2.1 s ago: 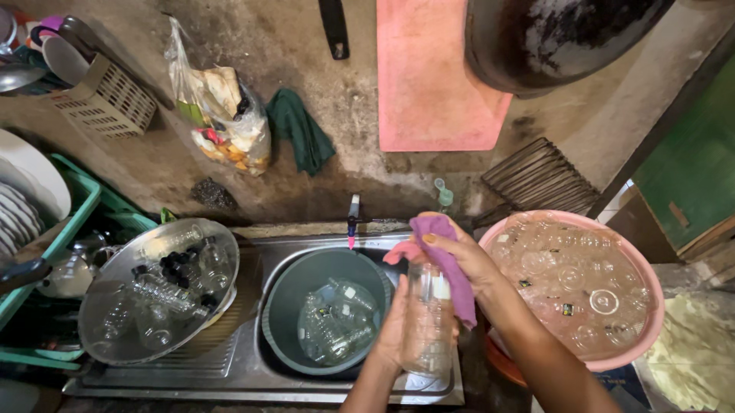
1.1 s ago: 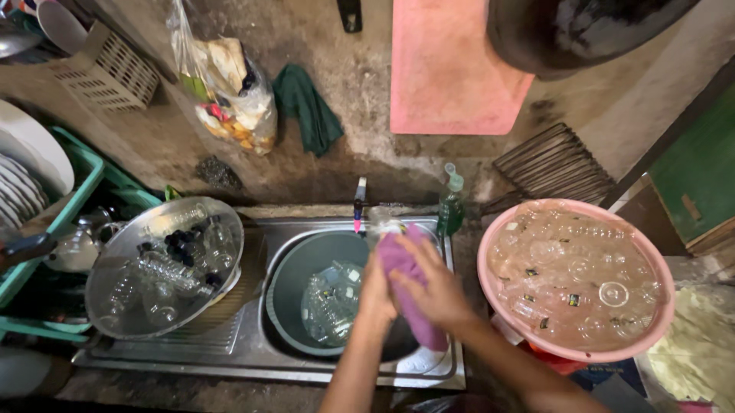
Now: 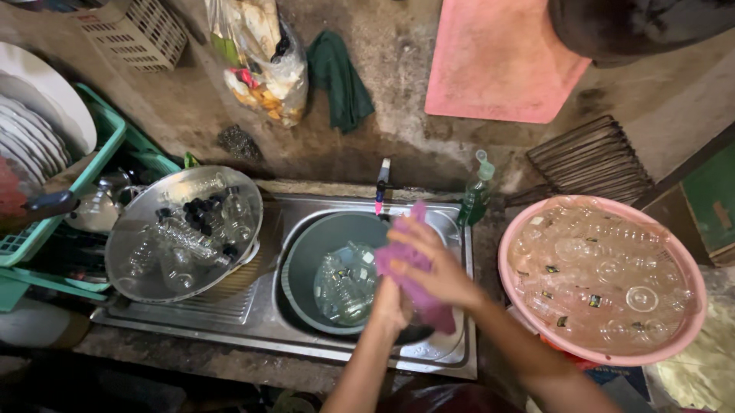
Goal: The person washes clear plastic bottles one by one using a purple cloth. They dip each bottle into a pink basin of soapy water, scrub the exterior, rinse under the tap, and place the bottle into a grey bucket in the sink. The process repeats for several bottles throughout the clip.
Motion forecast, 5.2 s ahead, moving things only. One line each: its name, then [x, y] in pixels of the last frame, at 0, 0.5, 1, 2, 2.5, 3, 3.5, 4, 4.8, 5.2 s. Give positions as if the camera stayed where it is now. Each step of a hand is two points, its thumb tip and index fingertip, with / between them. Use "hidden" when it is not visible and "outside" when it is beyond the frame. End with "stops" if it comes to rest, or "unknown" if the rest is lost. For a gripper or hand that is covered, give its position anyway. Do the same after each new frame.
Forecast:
purple cloth: [413, 275] [387, 298] [379, 303] [550, 290] [603, 252] [601, 243] [604, 263] [465, 217] [435, 224] [419, 216]
clear plastic bottle: [402, 281] [361, 266] [354, 285] hidden hidden hidden hidden hidden hidden hidden
clear plastic bottle: hidden hidden hidden hidden hidden hidden [496, 216] [465, 255] [427, 284] [401, 267]
left hand: [390, 251]/[414, 248] [346, 252]/[363, 255] [345, 291]/[360, 290] [505, 288]/[510, 281] [553, 286]/[555, 280] [533, 266]/[544, 275] [477, 214]/[512, 222] [449, 246]/[450, 228] [406, 257]/[436, 262] [418, 280]/[398, 233]
right hand: [397, 265]/[393, 235] [378, 296]/[388, 268] [372, 298]/[378, 289] [545, 281]/[563, 272] [588, 263]/[617, 242] [586, 262]/[615, 233] [619, 251]/[612, 229] [464, 231]/[474, 204] [432, 211]/[425, 191] [414, 203]/[418, 192]

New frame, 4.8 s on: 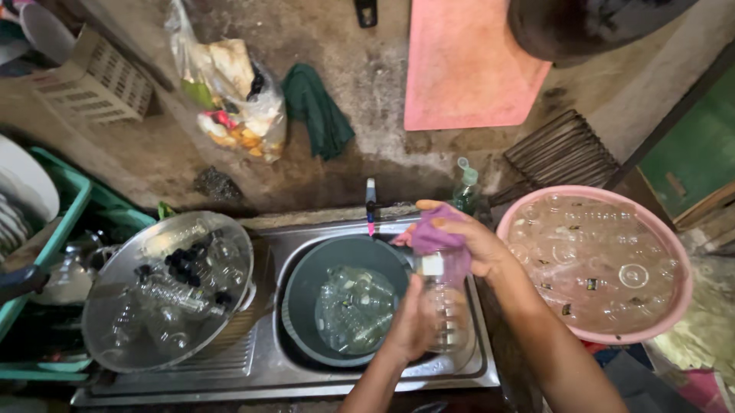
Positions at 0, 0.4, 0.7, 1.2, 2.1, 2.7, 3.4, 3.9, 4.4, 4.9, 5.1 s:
purple cloth: [440, 236] [420, 231] [399, 233] [360, 253] [295, 361] [280, 401] [258, 320] [275, 370] [314, 331] [364, 332] [383, 323]
clear plastic bottle: [442, 298] [413, 285] [402, 293] [364, 301] [279, 333] [260, 376] [300, 368] [279, 370] [317, 349] [355, 319] [358, 305]
left hand: [416, 275]/[445, 273] [434, 296]/[403, 252] [391, 296]/[414, 271] [358, 290]/[341, 268] [262, 350]/[270, 328] [248, 394]/[239, 374] [318, 365]/[262, 359] [249, 372]/[266, 343] [283, 350]/[304, 324] [330, 325]/[354, 303] [334, 317]/[358, 298]
right hand: [435, 224]/[423, 205] [413, 219]/[414, 207] [402, 218]/[395, 212] [360, 233]/[341, 241] [303, 382]/[286, 338] [290, 403]/[264, 360] [248, 324]/[243, 312] [282, 384]/[264, 356] [314, 340]/[307, 315] [370, 348]/[355, 322] [396, 341]/[372, 315]

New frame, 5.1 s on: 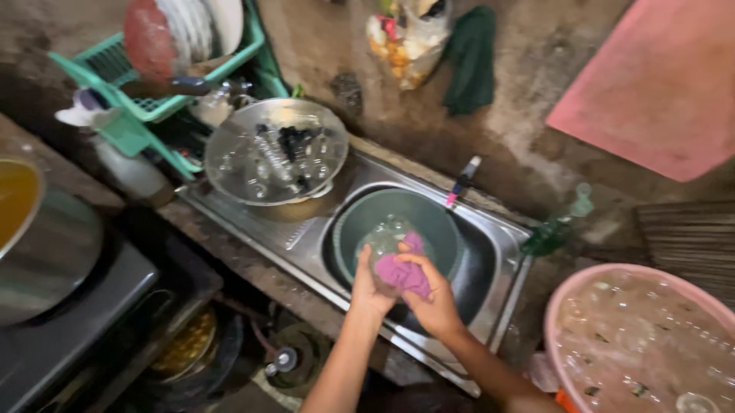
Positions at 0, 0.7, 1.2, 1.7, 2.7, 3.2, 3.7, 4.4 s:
purple cloth: [403, 271] [425, 259] [428, 267] [498, 297] [626, 381] outside [714, 395] [521, 304]
clear plastic bottle: hidden hidden hidden hidden hidden hidden [601, 383] [475, 271]
left hand: [367, 247]/[395, 247] [398, 256]/[403, 253] [406, 257]/[415, 253] [471, 275]/[481, 275] [566, 349]/[571, 352] [559, 355]/[563, 356] [571, 348]/[576, 352] [469, 254]/[460, 239]
right hand: [403, 293]/[398, 258] [422, 261]/[432, 239] [423, 261]/[437, 242] [504, 281]/[519, 269] [622, 387]/[641, 379] [632, 402]/[680, 398] [704, 386]/outside [534, 282]/[556, 252]

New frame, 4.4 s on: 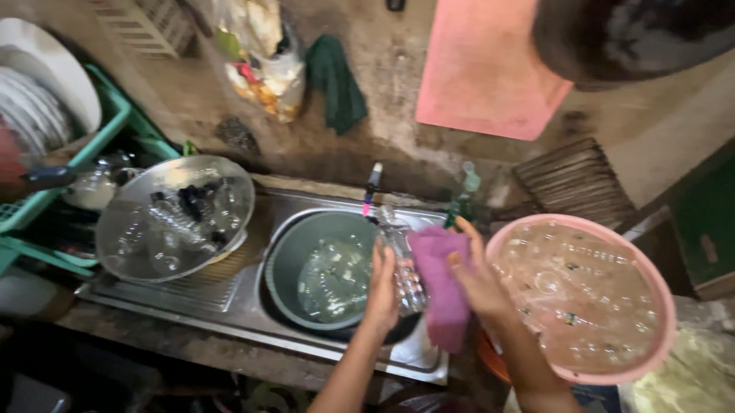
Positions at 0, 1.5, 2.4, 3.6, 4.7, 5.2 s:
purple cloth: [442, 281] [343, 235] [342, 235] [319, 242] [266, 249] [211, 315]
clear plastic bottle: [402, 264] [344, 273] [340, 283] [334, 292] [278, 304] [229, 303]
left hand: [389, 252]/[381, 239] [354, 290]/[322, 239] [336, 272]/[323, 239] [290, 260]/[328, 260] [270, 298]/[251, 277] [182, 297]/[219, 279]
right hand: [444, 258]/[455, 224] [322, 222]/[323, 205] [339, 201]/[323, 217] [297, 231]/[296, 224] [251, 233]/[253, 239] [199, 312]/[196, 284]

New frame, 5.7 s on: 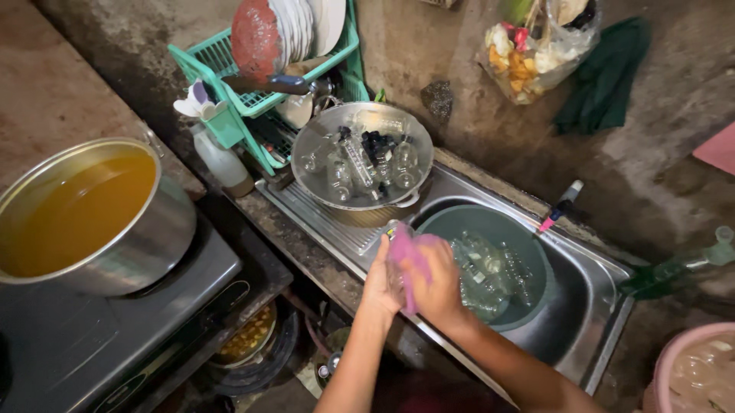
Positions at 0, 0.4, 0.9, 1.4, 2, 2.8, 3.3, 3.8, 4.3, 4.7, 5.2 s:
purple cloth: [408, 257] [435, 239] [419, 281] [449, 265] [455, 278] [472, 285] [614, 362] outside outside outside [637, 331]
clear plastic bottle: [397, 264] [426, 279] [386, 254] [425, 266] [432, 265] [439, 270] [439, 270] [439, 270] [439, 270] [439, 270] hidden
left hand: [381, 234]/[414, 245] [413, 240]/[437, 251] [376, 231]/[394, 237] [415, 242]/[435, 249] [428, 255]/[444, 265] [457, 275]/[463, 279] [586, 349]/[594, 348] outside outside outside [570, 297]/[566, 278]
right hand: [405, 264]/[413, 247] [439, 215]/[432, 211] [409, 275]/[417, 249] [443, 243]/[446, 242] [450, 264]/[456, 253] [485, 266]/[473, 264] [623, 345]/[617, 342] outside outside outside [632, 351]/[665, 316]

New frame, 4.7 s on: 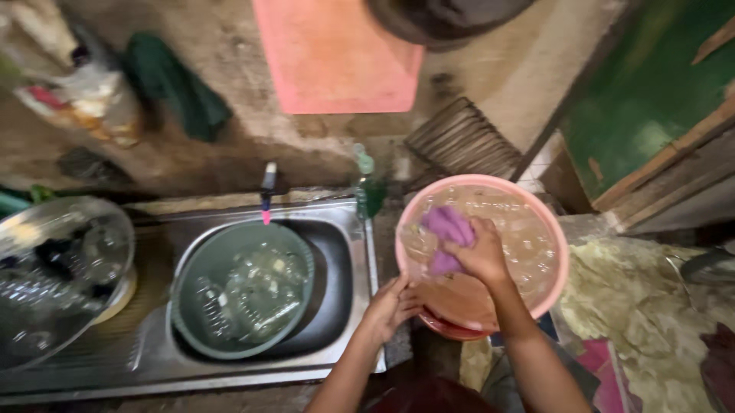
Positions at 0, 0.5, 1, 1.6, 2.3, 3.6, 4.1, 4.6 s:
purple cloth: [447, 234] [297, 266] [234, 272] [186, 253] [193, 246] [172, 261] [154, 301] [180, 299]
clear plastic bottle: hidden [285, 267] [227, 281] [223, 311] [201, 317] [218, 298] [172, 274] [168, 279]
left hand: [402, 272]/[411, 274] [269, 267]/[268, 250] [211, 280]/[213, 260] [183, 296]/[231, 285] [180, 325]/[223, 282] [179, 284]/[183, 265] [153, 289]/[149, 270] [146, 292]/[149, 272]
right hand: [446, 247]/[460, 228] [300, 285]/[307, 240] [234, 275]/[233, 250] [170, 248]/[169, 229] [186, 241]/[180, 234] [171, 278]/[172, 252] [155, 330]/[152, 297] [175, 312]/[190, 284]

